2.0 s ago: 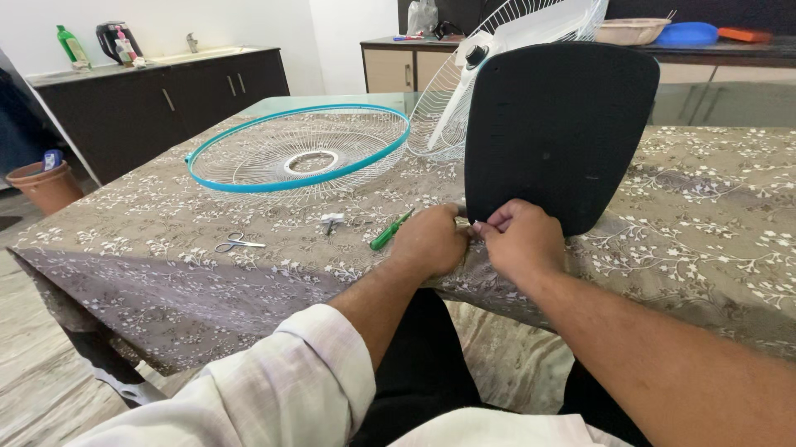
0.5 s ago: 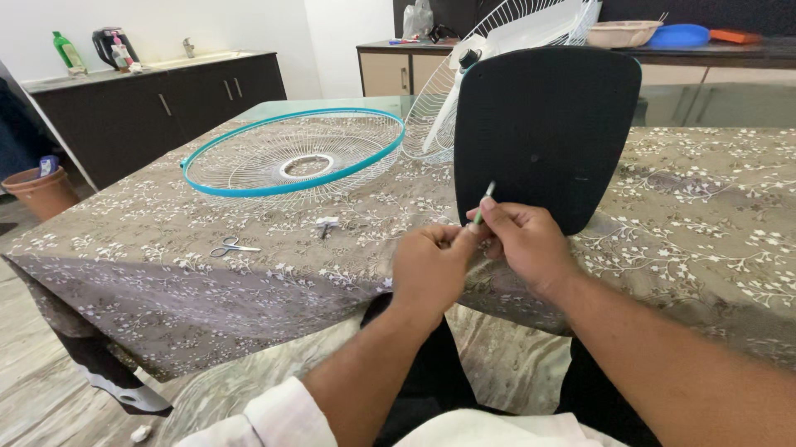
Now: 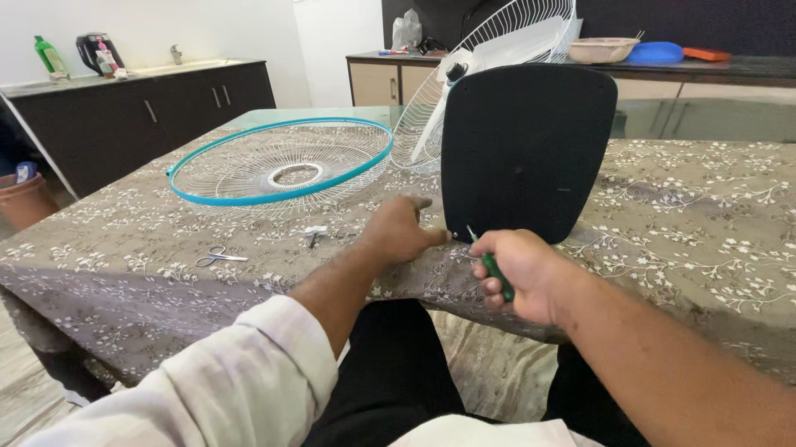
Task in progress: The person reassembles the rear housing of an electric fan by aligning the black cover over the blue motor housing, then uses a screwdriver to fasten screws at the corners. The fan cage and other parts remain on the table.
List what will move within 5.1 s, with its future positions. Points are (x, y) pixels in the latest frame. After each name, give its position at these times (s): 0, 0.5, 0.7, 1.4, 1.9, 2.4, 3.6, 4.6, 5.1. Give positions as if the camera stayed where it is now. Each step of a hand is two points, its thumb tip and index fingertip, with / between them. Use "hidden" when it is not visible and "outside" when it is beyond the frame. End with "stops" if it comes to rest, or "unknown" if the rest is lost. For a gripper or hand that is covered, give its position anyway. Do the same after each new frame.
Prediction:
green screwdriver: (490, 263) (475, 264) (478, 265) (481, 264) (470, 257) (467, 258) (466, 257) stops
left hand: (447, 238)/(429, 204) (456, 240)/(448, 219) (457, 240)/(448, 219) (459, 241)/(446, 218) (456, 236)/(446, 215) (453, 236)/(447, 214) (454, 237)/(448, 216) (454, 237)/(444, 224) (453, 236)/(448, 216)
right hand: (479, 242)/(481, 257) (467, 250)/(462, 262) (473, 250)/(466, 260) (469, 247)/(467, 252) (468, 244)/(457, 247) (464, 240)/(456, 238) (456, 242)/(453, 241) (469, 246)/(462, 245) (462, 242)/(457, 242)

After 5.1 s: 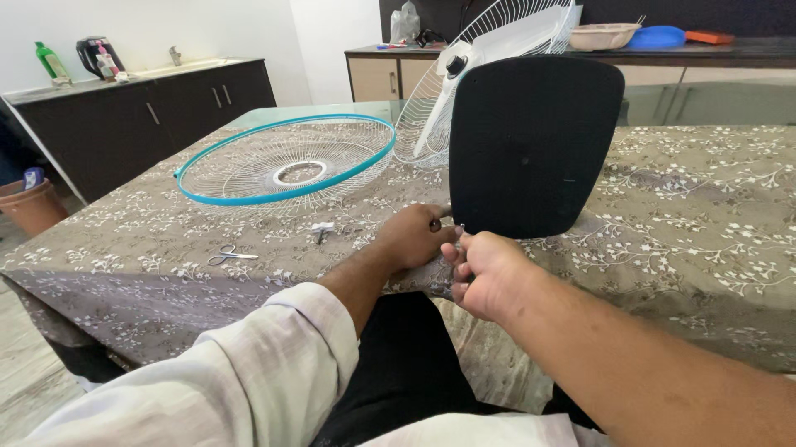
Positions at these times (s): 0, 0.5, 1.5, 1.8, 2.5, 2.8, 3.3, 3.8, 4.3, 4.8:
green screwdriver: (466, 250) (467, 248) (485, 228) (518, 199) (561, 181) (618, 133) (645, 81) (651, 69) (632, 76) (634, 81)
small silver screw: hidden hidden hidden hidden (530, 180) (582, 127) (607, 82) (617, 71) (613, 73) (609, 76)
left hand: (456, 234)/(450, 215) (458, 234)/(450, 223) (409, 197)/(414, 172) (458, 185)/(451, 183) (524, 177)/(522, 196) (481, 163)/(447, 166) (489, 185)/(440, 133) (475, 228)/(456, 185) (469, 224)/(464, 196) (461, 227)/(457, 196)
right hand: (464, 240)/(459, 241) (471, 245)/(463, 245) (460, 218)/(472, 241) (494, 204)/(482, 201) (526, 188)/(523, 191) (578, 132)/(579, 136) (608, 83)/(611, 90) (618, 73)/(626, 78) (610, 73)/(603, 91) (613, 78)/(604, 95)

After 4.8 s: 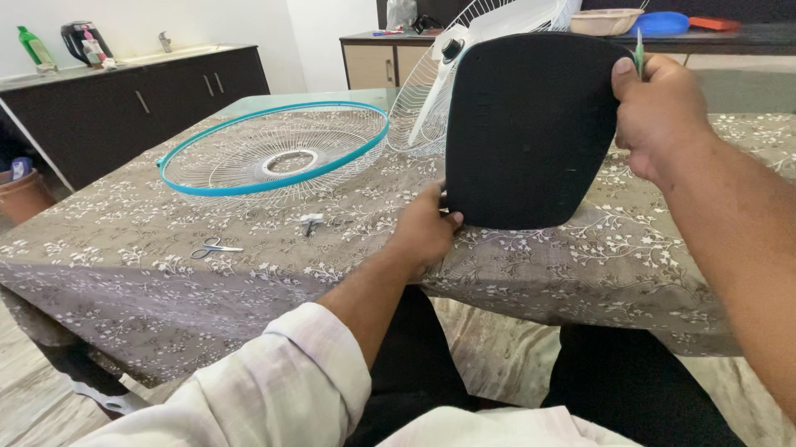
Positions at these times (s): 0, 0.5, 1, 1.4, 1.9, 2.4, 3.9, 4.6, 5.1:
green screwdriver: (639, 63) (640, 74) (612, 194) (618, 190) (619, 192) (619, 189) (583, 206) (632, 224) (682, 237)
small silver screw: hidden hidden hidden hidden hidden hidden (413, 203) (529, 236) (532, 249)
left hand: (457, 217)/(454, 185) (457, 216)/(445, 194) (460, 214)/(448, 190) (377, 205)/(376, 199) (334, 223)/(343, 219) (346, 216)/(344, 214) (428, 205)/(426, 194) (535, 236)/(524, 230) (526, 248)/(517, 237)
right hand: (618, 60)/(607, 79) (612, 73)/(609, 74) (587, 191)/(594, 218) (592, 189)/(595, 216) (593, 190)/(595, 219) (595, 190)/(592, 216) (563, 205)/(567, 233) (605, 224)/(633, 196) (534, 256)/(541, 250)

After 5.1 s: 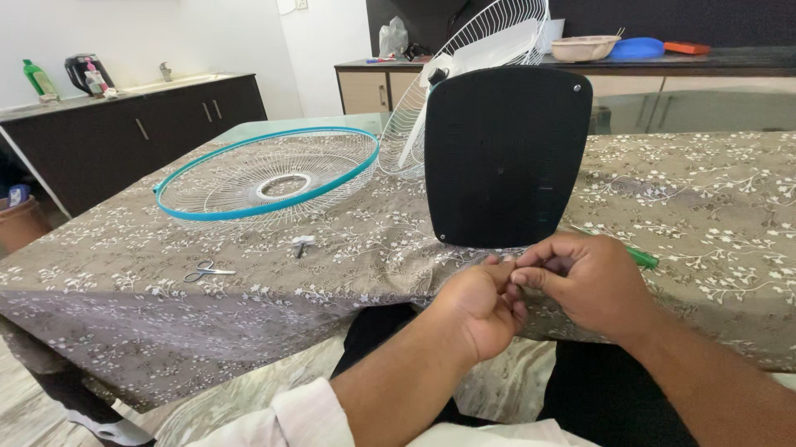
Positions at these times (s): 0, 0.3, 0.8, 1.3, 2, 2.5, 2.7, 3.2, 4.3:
small silver screw: (514, 266) (514, 265) (545, 232) (543, 239) hidden hidden hidden hidden hidden
small silver screw: hidden hidden hidden hidden hidden hidden (404, 193) (430, 87) hidden
left hand: (509, 266)/(500, 255) (510, 259)/(506, 262) (423, 206)/(400, 184) (429, 220)/(412, 195) (428, 222)/(415, 200) (425, 210)/(419, 200) (413, 195)/(414, 195) (439, 96)/(432, 99) (451, 88)/(448, 95)
right hand: (514, 273)/(522, 267) (516, 274)/(523, 267) (548, 239)/(553, 238) (548, 247)/(552, 243) (543, 237)/(534, 224) (544, 239)/(535, 208) (545, 240)/(538, 209) (541, 238)/(539, 212) (544, 235)/(538, 204)

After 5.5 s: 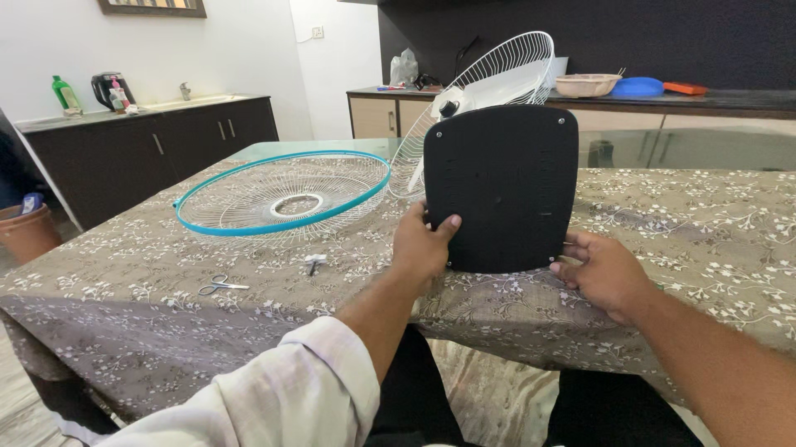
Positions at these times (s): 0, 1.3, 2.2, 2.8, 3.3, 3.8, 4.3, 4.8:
green screwdriver: hidden (569, 234) (474, 284) (475, 298) (464, 287) (466, 287) (464, 281) (462, 280)
electric fan with black base cover: (500, 189) (514, 189) (518, 188) (521, 189) (523, 188) stops
left hand: (458, 218)/(442, 202) (454, 267)/(457, 235) (456, 267)/(454, 244) (452, 268)/(451, 247) (454, 267)/(457, 243) stops
right hand: (555, 268)/(550, 235) (579, 253)/(583, 254) (471, 291)/(483, 280) (474, 279)/(465, 289) (453, 274)/(456, 287) (472, 277)/(459, 286) (460, 275)/(460, 273) (464, 283)/(459, 280)

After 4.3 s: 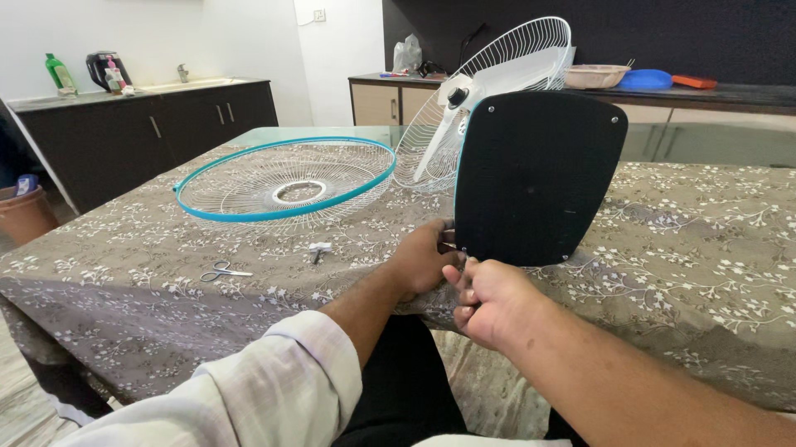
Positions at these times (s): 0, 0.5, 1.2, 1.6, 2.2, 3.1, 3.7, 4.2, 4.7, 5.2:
green screwdriver: (470, 272) (469, 271) (483, 263) (541, 232) (601, 225) (591, 227) (587, 232) (584, 235) (589, 231) (595, 254)
electric fan with black base cover: (536, 179) (537, 178) (541, 177) (530, 177) (520, 178) stops
left hand: (462, 257)/(461, 230) (458, 258)/(460, 232) (464, 256)/(466, 233) (467, 251)/(442, 230) (462, 255)/(450, 259) (461, 252)/(438, 264) (452, 253)/(437, 216) (457, 251)/(445, 221) (461, 254)/(448, 220) (457, 241)/(450, 212)
right hand: (465, 265)/(466, 263) (469, 274)/(464, 270) (485, 265)/(488, 264) (521, 240)/(540, 262) (550, 232)/(578, 235) (552, 239)/(575, 242) (555, 260)/(572, 241) (557, 259)/(563, 238) (560, 260)/(571, 238) (602, 273)/(593, 267)

